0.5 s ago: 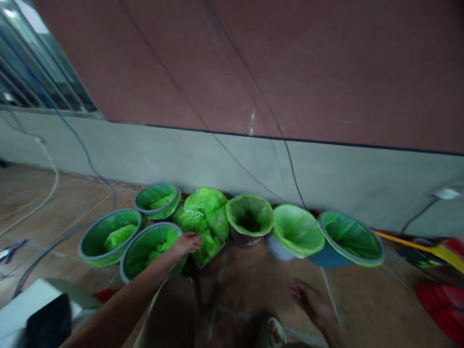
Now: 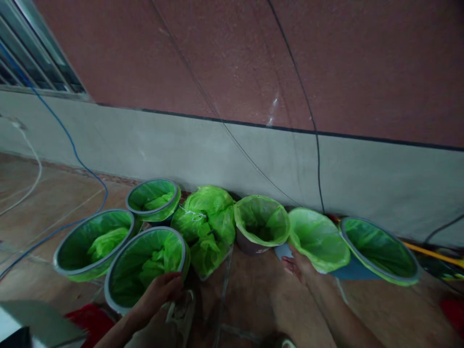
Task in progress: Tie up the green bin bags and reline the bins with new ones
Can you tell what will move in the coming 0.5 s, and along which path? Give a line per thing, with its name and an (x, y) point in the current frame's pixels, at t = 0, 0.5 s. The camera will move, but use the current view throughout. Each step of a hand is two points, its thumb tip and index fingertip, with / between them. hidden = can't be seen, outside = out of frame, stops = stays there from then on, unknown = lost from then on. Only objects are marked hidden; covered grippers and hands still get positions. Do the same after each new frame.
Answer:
brown bin with green liner: (261, 224) (250, 219)
left hand: (185, 279)/(184, 279) (200, 265)/(198, 269)
right hand: (289, 245)/(288, 252) (255, 234)/(259, 233)

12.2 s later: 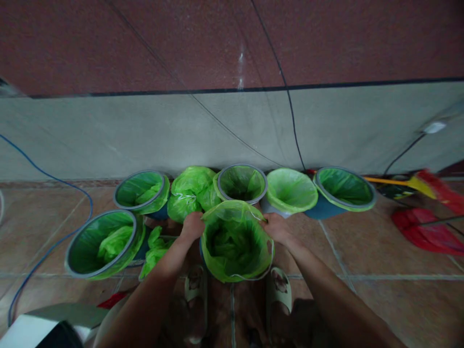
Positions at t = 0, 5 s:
right hand: (259, 223)/(260, 229) (231, 252)/(227, 236)

